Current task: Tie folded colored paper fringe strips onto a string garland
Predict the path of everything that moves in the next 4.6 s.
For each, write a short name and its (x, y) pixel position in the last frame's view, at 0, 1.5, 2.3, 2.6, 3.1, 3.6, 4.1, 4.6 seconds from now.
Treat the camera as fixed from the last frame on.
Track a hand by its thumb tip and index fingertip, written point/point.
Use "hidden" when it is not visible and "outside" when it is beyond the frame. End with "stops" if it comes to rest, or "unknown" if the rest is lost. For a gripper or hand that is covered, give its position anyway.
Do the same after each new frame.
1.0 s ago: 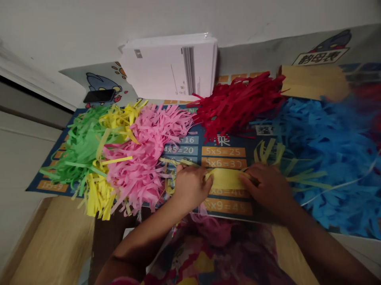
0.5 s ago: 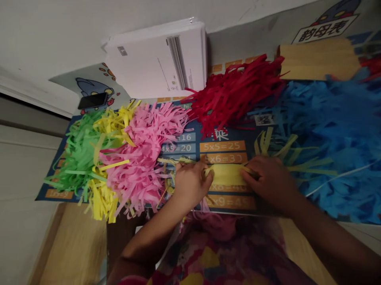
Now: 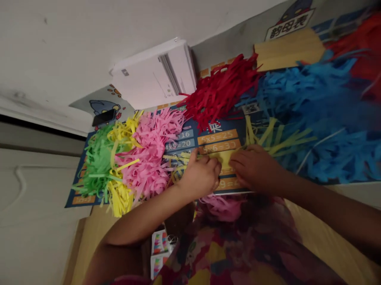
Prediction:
yellow paper fringe strip: (226, 162) (221, 158) (219, 155) (219, 155) (220, 155) (219, 155) stops
left hand: (218, 175)/(218, 167) (211, 164)/(213, 160) (203, 157)/(203, 160) (204, 156)/(201, 160) (212, 160)/(213, 161) (210, 157)/(210, 158) (206, 156)/(207, 156) (214, 157)/(216, 157)
right hand: (237, 170)/(233, 169) (232, 157)/(233, 159) (234, 152)/(237, 153) (233, 150)/(237, 152) (228, 153)/(231, 158) (228, 151)/(230, 153) (232, 146)/(235, 149) (221, 155)/(225, 159)

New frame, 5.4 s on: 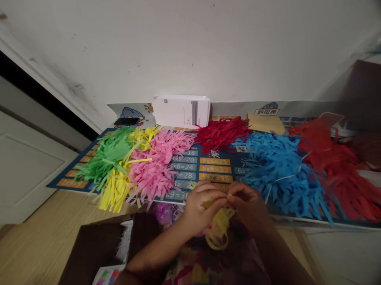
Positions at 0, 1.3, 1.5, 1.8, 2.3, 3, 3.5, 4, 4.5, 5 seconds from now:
yellow paper fringe strip: (218, 222) (209, 213) (209, 212) (213, 216) (208, 214) (212, 218) (215, 214) (215, 207) (214, 194) (215, 196)
left hand: (225, 198)/(227, 198) (219, 183)/(219, 187) (220, 186)/(223, 189) (222, 189)/(226, 189) (224, 192)/(224, 186) (221, 191)/(227, 190) (223, 190)/(230, 190) (223, 184)/(227, 184) (220, 179)/(221, 183) (220, 181)/(221, 184)
right hand: (225, 199)/(228, 197) (223, 185)/(225, 184) (225, 188)/(228, 188) (225, 189)/(226, 190) (224, 189)/(224, 189) (227, 191)/(224, 190) (229, 191)/(225, 189) (229, 186)/(225, 185) (300, 138)/(300, 139) (319, 144)/(318, 150)

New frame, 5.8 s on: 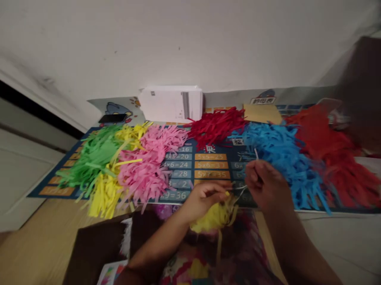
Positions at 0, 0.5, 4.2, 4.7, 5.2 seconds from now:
yellow paper fringe strip: (215, 215) (205, 207) (220, 222) stops
light green paper fringe strip: hidden hidden (104, 134) (160, 124) (212, 171)
white string: (245, 185) (217, 182) hidden hidden (299, 185)
left hand: (228, 194)/(226, 196) (210, 180)/(207, 179) (90, 103)/(97, 103) (148, 121)/(152, 127) (214, 187)/(222, 178)
right hand: (251, 165)/(243, 172) (221, 186)/(214, 187) (196, 163)/(192, 154) unknown

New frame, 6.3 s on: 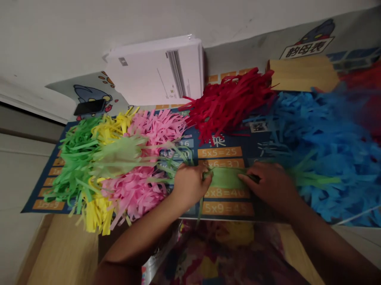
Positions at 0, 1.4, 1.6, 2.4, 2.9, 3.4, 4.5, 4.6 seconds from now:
right hand: (240, 174)/(249, 181) (243, 181)/(238, 175) (243, 175)/(240, 175) (255, 173)/(248, 162) (249, 180)/(251, 174) (250, 176)/(252, 174) (239, 167)/(245, 173) (238, 167)/(245, 173)

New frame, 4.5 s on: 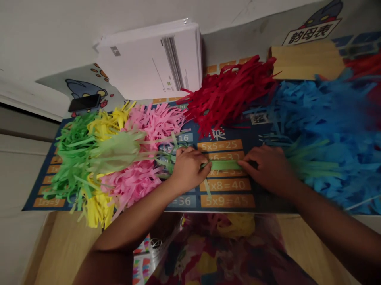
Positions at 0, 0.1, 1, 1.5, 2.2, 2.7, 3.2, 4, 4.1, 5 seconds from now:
light green paper fringe strip: (225, 165) (225, 165) (223, 166) (224, 163) (225, 163) (224, 163) (226, 168) (225, 166) (226, 171) (280, 268)
left hand: (210, 164)/(204, 168) (210, 163)/(204, 168) (214, 167)/(215, 162) (207, 164)/(205, 166) (213, 166)/(215, 166) (219, 164)/(217, 163) (212, 171)/(211, 173) (213, 173)/(218, 173) (217, 176)/(220, 175) (252, 246)/(261, 246)
right hand: (239, 160)/(246, 166) (238, 160)/(246, 166) (232, 168)/(232, 165) (242, 162)/(242, 163) (238, 163)/(238, 165) (232, 162)/(232, 162) (242, 165)/(242, 167) (241, 164)/(236, 164) (236, 166)/(234, 169) (263, 250)/(258, 232)

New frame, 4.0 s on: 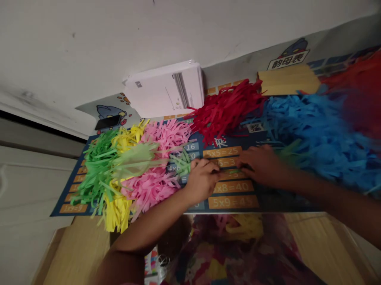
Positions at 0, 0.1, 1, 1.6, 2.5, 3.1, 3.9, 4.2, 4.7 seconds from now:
light green paper fringe strip: (229, 169) (230, 174) (270, 235) (254, 249) (212, 218) (232, 214) (234, 204) (249, 197) (239, 203)
left hand: (218, 176)/(223, 177) (222, 179)/(225, 178) (247, 216)/(253, 215) (253, 217)/(254, 217) (213, 180)/(211, 180) (237, 196)/(238, 199) (249, 205)/(245, 195) (249, 206)/(251, 201) (249, 194)/(248, 196)
right hand: (243, 167)/(239, 168) (239, 169)/(237, 173) (254, 218)/(255, 213) (250, 218)/(254, 213) (262, 128)/(258, 132) (244, 192)/(248, 185) (249, 196)/(248, 196) (253, 193)/(249, 191) (262, 194)/(256, 192)

